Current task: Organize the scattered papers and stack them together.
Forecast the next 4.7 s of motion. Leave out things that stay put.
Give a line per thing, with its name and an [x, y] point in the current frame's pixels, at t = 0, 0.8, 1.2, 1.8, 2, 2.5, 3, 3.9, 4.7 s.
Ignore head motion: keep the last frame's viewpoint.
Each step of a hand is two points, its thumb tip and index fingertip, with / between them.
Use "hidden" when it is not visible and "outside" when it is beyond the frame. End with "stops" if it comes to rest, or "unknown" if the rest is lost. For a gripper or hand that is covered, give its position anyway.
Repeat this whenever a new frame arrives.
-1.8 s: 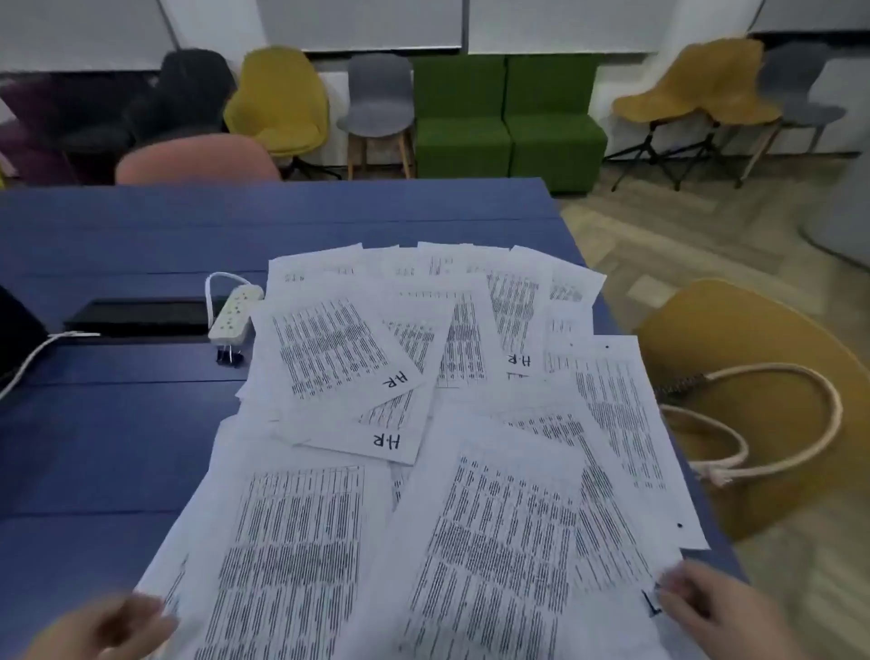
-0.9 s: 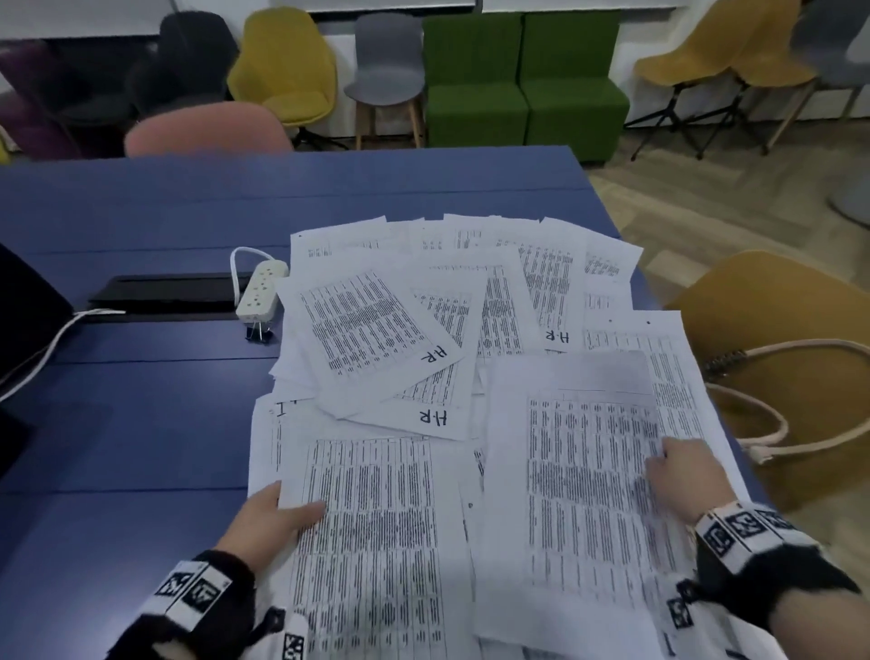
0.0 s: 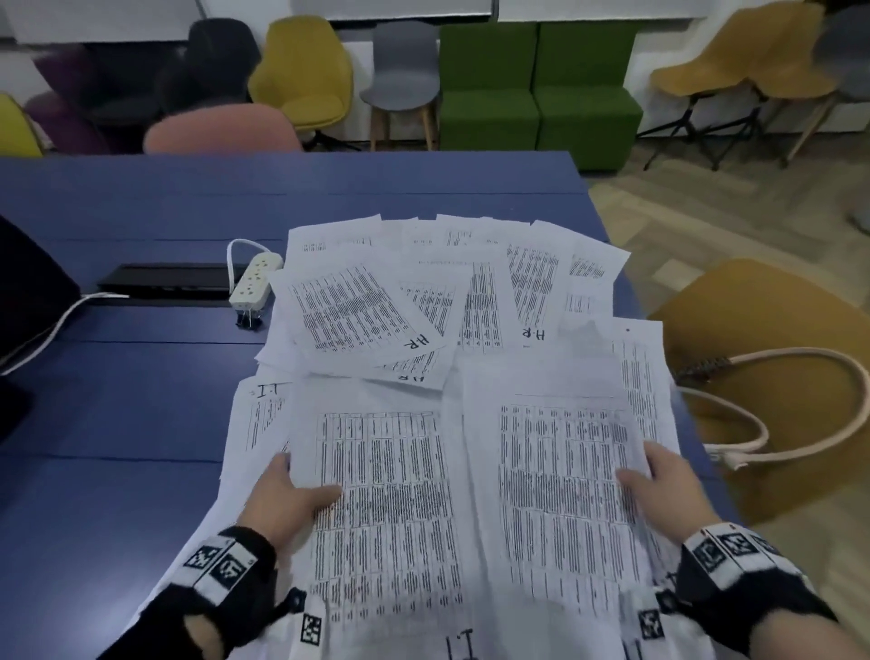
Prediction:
stack of printed papers: [560, 501] [560, 512] [557, 488] [450, 514] [447, 525] [417, 484] [427, 486] [479, 457] [498, 450]
printed sheets marked IT: [383, 510] [395, 496] [384, 480] [348, 485] hidden hidden hidden hidden hidden
printed sheets marked IT: [256, 429] [256, 429] [256, 429] [256, 429] [256, 429] [256, 429] [256, 429] [256, 429] [299, 515]
left hand: [346, 489]/[314, 461] [370, 471]/[353, 467] [364, 471]/[353, 460] [385, 439]/[387, 463] [390, 509]/[379, 492] [345, 493]/[348, 475] [392, 477]/[344, 483] [378, 439]/[369, 439] [260, 458]/[224, 439]
right hand: [620, 467]/[620, 460] [614, 475]/[621, 456] [624, 470]/[621, 451] [517, 473]/[530, 457] [507, 493]/[521, 447] [522, 484]/[527, 474] [512, 501]/[504, 494] [532, 476]/[530, 458] [532, 469]/[537, 471]

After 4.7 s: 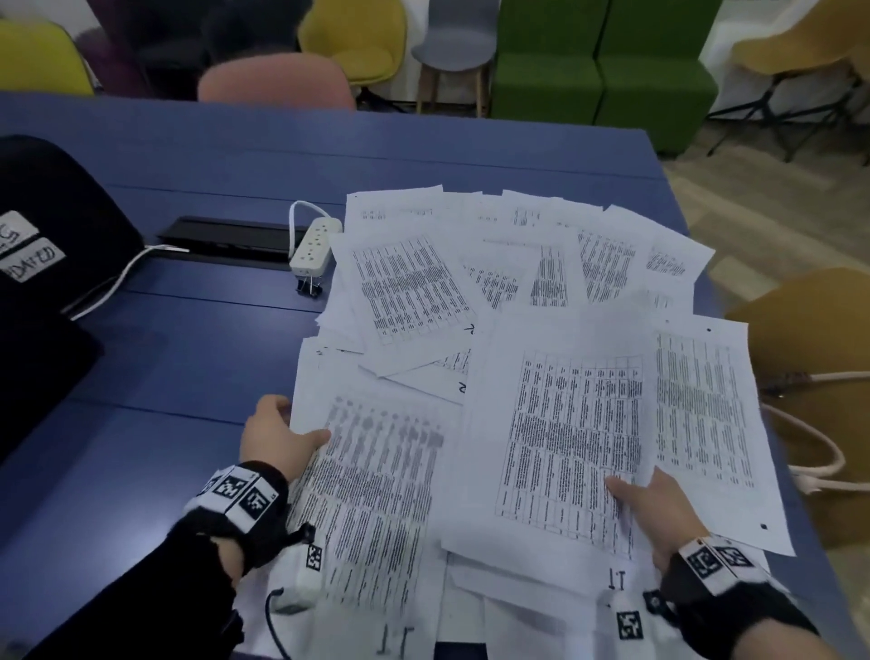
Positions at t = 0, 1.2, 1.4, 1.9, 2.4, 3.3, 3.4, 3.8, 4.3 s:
stack of printed papers: [557, 446] [398, 457] [395, 451] [361, 478] [345, 458] [339, 455] [341, 450] [330, 450] [343, 444]
printed sheets marked HR: [408, 288] [408, 288] [408, 288] [408, 288] [408, 288] [446, 285] [438, 282] [473, 268] [529, 335]
left hand: [326, 432]/[289, 408] [340, 420]/[328, 404] [331, 425]/[329, 407] [303, 469]/[305, 449] [277, 449]/[287, 426] [273, 441]/[287, 417] [272, 438]/[283, 414] [265, 441]/[268, 416] [283, 428]/[283, 414]
right hand: [606, 475]/[608, 477] [444, 437]/[479, 427] [446, 441]/[458, 434] [415, 470]/[416, 431] [466, 377]/[482, 387] [484, 347]/[510, 348] [478, 339]/[494, 345] [499, 341]/[516, 358] [548, 424]/[541, 428]

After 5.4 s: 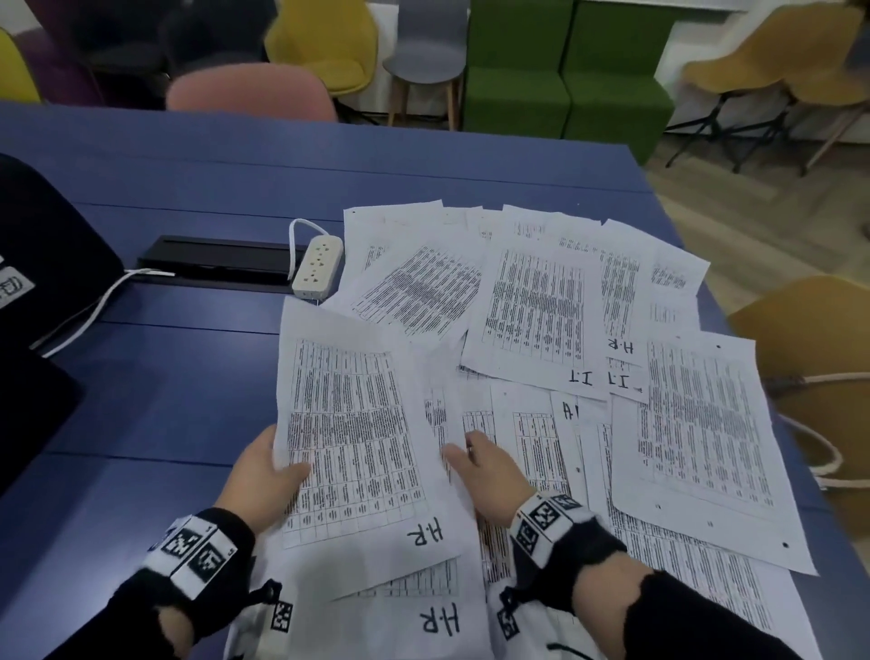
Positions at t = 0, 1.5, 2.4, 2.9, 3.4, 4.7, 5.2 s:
stack of printed papers: [370, 463] [564, 358] [481, 489] [506, 498] [487, 467] [581, 498] [578, 493]
hole-punched printed sheets: [704, 433] [704, 433] [726, 539] [668, 538] [669, 538] hidden hidden
left hand: [305, 463]/[308, 435] [531, 376]/[526, 393] [438, 503]/[426, 489] [452, 500]/[443, 488] [436, 468]/[430, 462] [541, 490]/[503, 448] [465, 489]/[468, 475]
right hand: [447, 441]/[454, 450] [643, 419]/[649, 394] [787, 603]/[826, 579] [731, 572]/[754, 535] [733, 544]/[726, 527] [673, 479]/[666, 512] [658, 530]/[653, 496]

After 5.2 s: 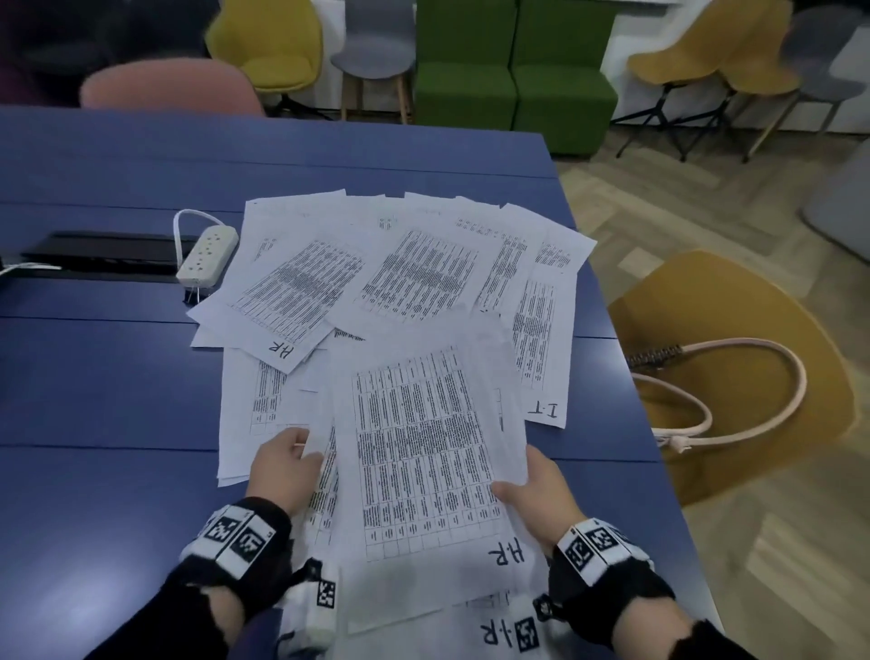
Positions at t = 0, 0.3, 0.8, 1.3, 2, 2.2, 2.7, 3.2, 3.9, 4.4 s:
stack of printed papers: [424, 456] [414, 452] [406, 442] [494, 279] [460, 309] [460, 349] [456, 401] [433, 388] [452, 419] [450, 418]
printed sheets marked HR: [296, 290] [296, 290] [296, 290] [289, 269] [306, 297] [297, 324] [285, 370] [273, 393] stops
left hand: [313, 457]/[322, 444] [356, 432]/[335, 432] [378, 478]/[363, 454] [343, 377]/[302, 303] [323, 374]/[302, 304] [309, 413]/[298, 331] [274, 454]/[271, 383] [340, 403]/[336, 405] [336, 412]/[312, 422] [363, 417]/[344, 418]
right hand: [493, 485]/[494, 455] [480, 483]/[476, 453] [452, 492]/[462, 477] [523, 320]/[534, 326] [510, 329]/[512, 337] [513, 372]/[513, 380] [520, 429]/[518, 437] [482, 422]/[495, 413] [524, 454]/[527, 422] [554, 444]/[566, 453]

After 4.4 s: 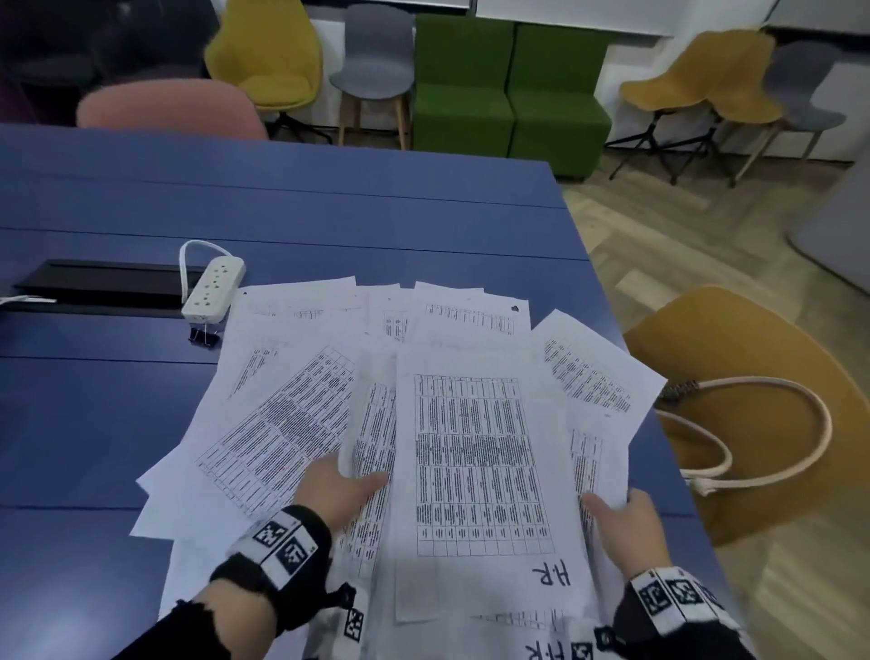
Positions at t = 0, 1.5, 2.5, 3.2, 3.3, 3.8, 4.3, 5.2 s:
stack of printed papers: [476, 469] [483, 470] [501, 475] [505, 489] [516, 494] [514, 517] stops
left hand: [386, 471]/[363, 470] [384, 428]/[395, 461] [447, 428]/[412, 450] [432, 435]/[434, 463] [443, 449]/[429, 461] [447, 462]/[428, 477] [487, 521]/[433, 486] [454, 481]/[438, 443]
right hand: [585, 498]/[597, 506] [546, 451]/[545, 458] [543, 455]/[539, 452] [586, 495]/[569, 498] [602, 506]/[580, 501] [600, 549]/[571, 489] [598, 502]/[583, 474] [561, 485]/[548, 451]

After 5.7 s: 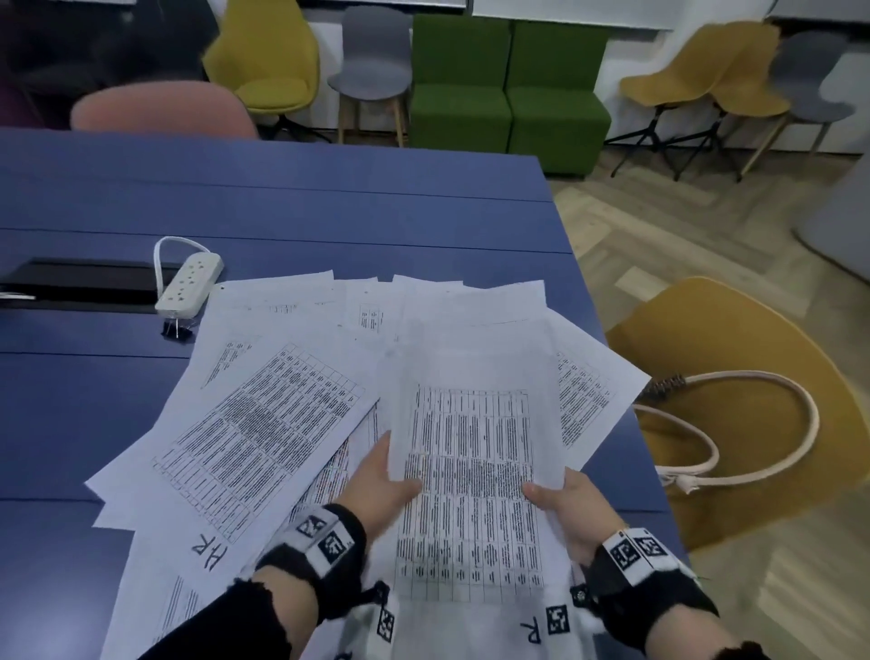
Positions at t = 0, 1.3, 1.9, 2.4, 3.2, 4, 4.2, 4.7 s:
stack of printed papers: [472, 479] [453, 479] [446, 479] [451, 480] [446, 510] [439, 517] stops
printed sheets marked HR: [256, 438] [265, 448] [248, 544] [254, 540] [216, 598] [232, 579] [211, 547] [200, 520]
left hand: [426, 482]/[399, 427] [202, 444]/[191, 439] [170, 536]/[142, 521] [169, 451]/[158, 451] [91, 629]/[133, 606] [184, 530]/[182, 511] [157, 480]/[153, 463] [131, 483]/[131, 461]
right hand: [518, 488]/[518, 477] [499, 476]/[505, 482] [497, 481]/[501, 488] [499, 484]/[507, 490] [489, 530]/[493, 528] [489, 534]/[497, 528] [490, 534]/[499, 527] [485, 534]/[494, 533]

